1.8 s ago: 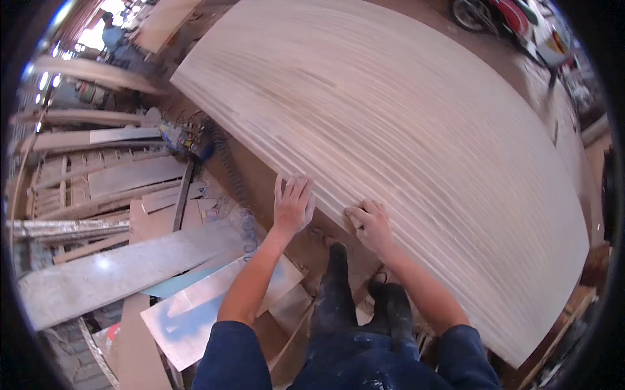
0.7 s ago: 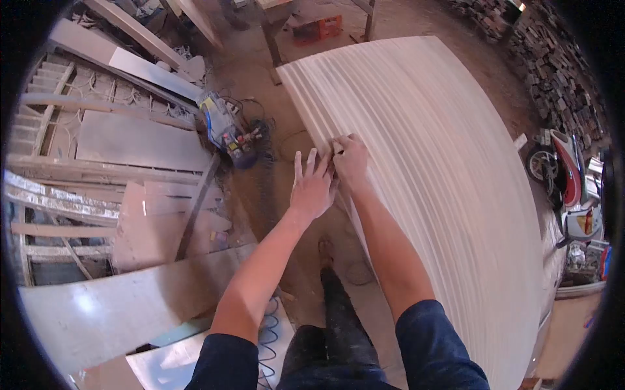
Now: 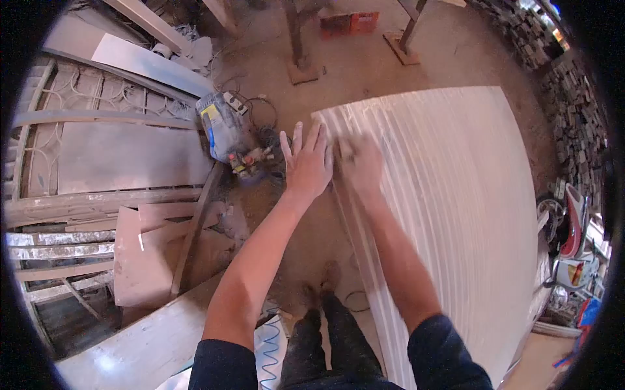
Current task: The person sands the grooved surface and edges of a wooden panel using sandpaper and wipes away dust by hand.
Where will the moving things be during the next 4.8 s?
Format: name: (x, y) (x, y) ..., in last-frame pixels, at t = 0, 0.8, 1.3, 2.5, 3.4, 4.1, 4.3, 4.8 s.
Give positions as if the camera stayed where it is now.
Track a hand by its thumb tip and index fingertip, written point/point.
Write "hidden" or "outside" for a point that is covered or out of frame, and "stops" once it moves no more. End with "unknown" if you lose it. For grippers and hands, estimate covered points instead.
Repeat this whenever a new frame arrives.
folded piece of sandpaper: (343, 149) (339, 125) (331, 110) (356, 192) (361, 210) (363, 210) (346, 159) (364, 210)
left hand: (326, 149)/(322, 126) (307, 105)/(311, 114) (308, 97)/(314, 116) (307, 102)/(324, 113) (307, 102)/(322, 111) (308, 100)/(324, 112) (307, 98)/(324, 112) (306, 98)/(314, 115)
right hand: (344, 144)/(345, 138) (340, 127)/(340, 117) (330, 114)/(330, 102) (352, 187)/(355, 173) (358, 210)/(363, 194) (362, 213)/(365, 198) (349, 166)/(350, 154) (367, 232)/(373, 217)

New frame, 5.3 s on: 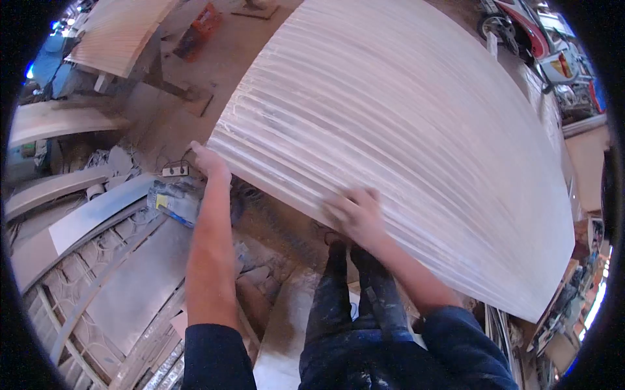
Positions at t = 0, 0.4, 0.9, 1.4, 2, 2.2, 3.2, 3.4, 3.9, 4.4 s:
folded piece of sandpaper: (333, 212) (283, 181) (321, 202) (458, 278) (471, 285) (444, 272) (391, 239) (433, 263) (235, 150) (409, 248)
left hand: (193, 140)/(209, 147) (194, 140)/(208, 144) (195, 137)/(195, 137) (328, 209)/(317, 190) (417, 260)/(413, 245) (427, 271)/(427, 256) (303, 189)/(284, 179) (272, 167)/(251, 161) (248, 183)/(226, 181) (318, 195)/(301, 180)
right hand: (332, 214)/(329, 200) (294, 192)/(291, 177) (320, 208)/(319, 198) (454, 278)/(455, 272) (467, 286)/(469, 281) (445, 273)/(447, 268) (396, 241)/(388, 232) (432, 264)/(428, 257) (228, 152)/(229, 141) (408, 251)/(400, 244)

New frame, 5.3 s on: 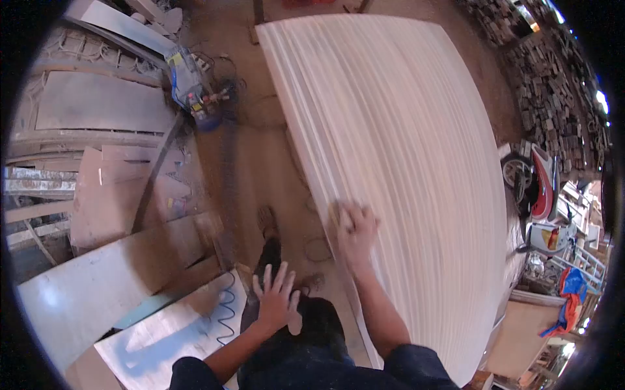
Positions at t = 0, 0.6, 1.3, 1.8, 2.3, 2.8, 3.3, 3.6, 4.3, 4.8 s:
folded piece of sandpaper: (341, 215) (281, 46) (383, 364) (374, 320) (332, 176) (295, 97) (315, 128) (341, 220) outside outside
left hand: (298, 295)/(293, 275) (234, 269)/(227, 256) (353, 300)/(361, 280) (338, 247)/(352, 230) (248, 118)/(251, 100) (211, 160)/(217, 151) (289, 124)/(297, 105) (305, 163)/(315, 141) (374, 384)/(386, 370) (373, 356)/(382, 340)
right hand: (341, 220)/(343, 205) (275, 41)/(280, 41) (383, 361)/(386, 358) (372, 317)/(378, 309) (332, 173)/(333, 168) (289, 101)/(293, 97) (305, 135)/(311, 127) (336, 226)/(340, 217) outside/(381, 384) outside/(396, 387)

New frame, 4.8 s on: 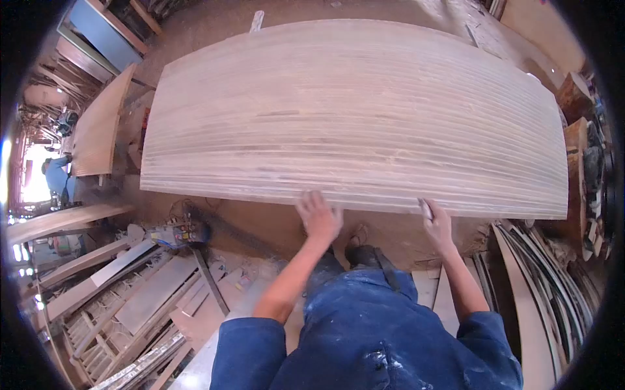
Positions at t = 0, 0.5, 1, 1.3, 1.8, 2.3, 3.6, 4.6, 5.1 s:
folded piece of sandpaper: (425, 209) (408, 203) (306, 193) (283, 191) (355, 195) (197, 188) (194, 187) (343, 266) (250, 250)
left hand: (337, 206)/(317, 191) (279, 203)/(268, 188) (225, 195)/(216, 184) (222, 193)/(214, 183) (216, 196)/(207, 186) (216, 243)/(210, 240) (146, 188)/(141, 181) (302, 226)/(300, 206) (177, 180)/(180, 174)
right hand: (426, 211)/(424, 198) (407, 204)/(404, 197) (304, 197)/(298, 191) (279, 192)/(278, 186) (355, 200)/(350, 190) (195, 187)/(194, 184) (194, 190)/(191, 182) (338, 260)/(345, 253) (191, 214)/(196, 202)

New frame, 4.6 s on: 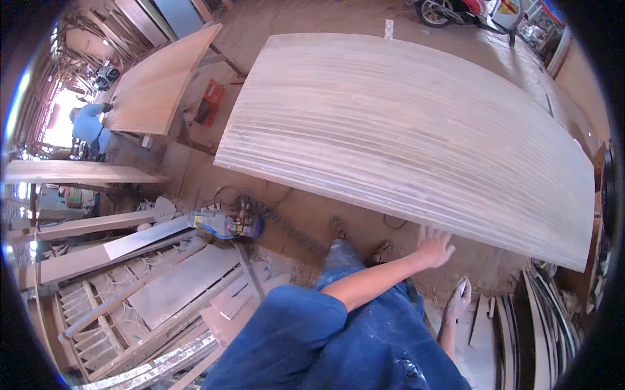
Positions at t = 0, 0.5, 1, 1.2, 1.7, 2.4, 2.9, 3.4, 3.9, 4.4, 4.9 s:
folded piece of sandpaper: (462, 288) (390, 267) (298, 233) (302, 232) (308, 260) (350, 304) (308, 344) (373, 352) (450, 355) (502, 347) (535, 337)
left hand: (455, 249)/(446, 230) (304, 169)/(304, 163) (216, 153)/(217, 150) (218, 156)/(219, 153) (250, 164)/(252, 161) (363, 197)/(367, 194) (399, 206)/(404, 204) (495, 236)/(496, 234) (546, 253)/(547, 251) (567, 263)/(568, 261) (583, 269)/(584, 267)
right hand: (460, 282)/(463, 277) (338, 218)/(345, 205) (296, 229)/(300, 224) (301, 227)/(306, 224) (310, 257)/(315, 256) (348, 303)/(352, 301) (315, 343)/(312, 341) (376, 347)/(375, 346) (439, 351)/(439, 349) (504, 343)/(503, 341) (510, 351)/(507, 350)

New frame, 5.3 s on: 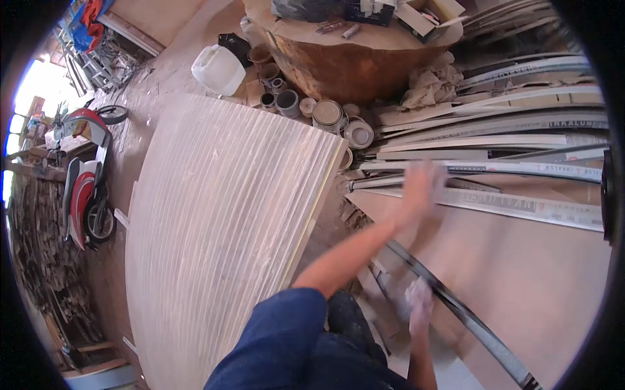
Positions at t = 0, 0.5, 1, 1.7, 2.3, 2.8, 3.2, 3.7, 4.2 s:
folded piece of sandpaper: (416, 292) (383, 289) (355, 294) (301, 346) (277, 362) (240, 338) (236, 362) (242, 362) outside
left hand: (439, 177)/(438, 169) (325, 233)/(307, 215) (276, 326)/(260, 315) (245, 384)/(234, 379) (238, 379)/(230, 383) (260, 340)/(244, 345) (241, 373)/(233, 378) outside outside
right hand: (417, 294)/(415, 285) (386, 284)/(382, 280) (353, 291)/(350, 285) (297, 351)/(299, 342) (274, 363)/(272, 357) (238, 341)/(240, 336) (237, 366)/(235, 361) (241, 365)/(243, 361) outside

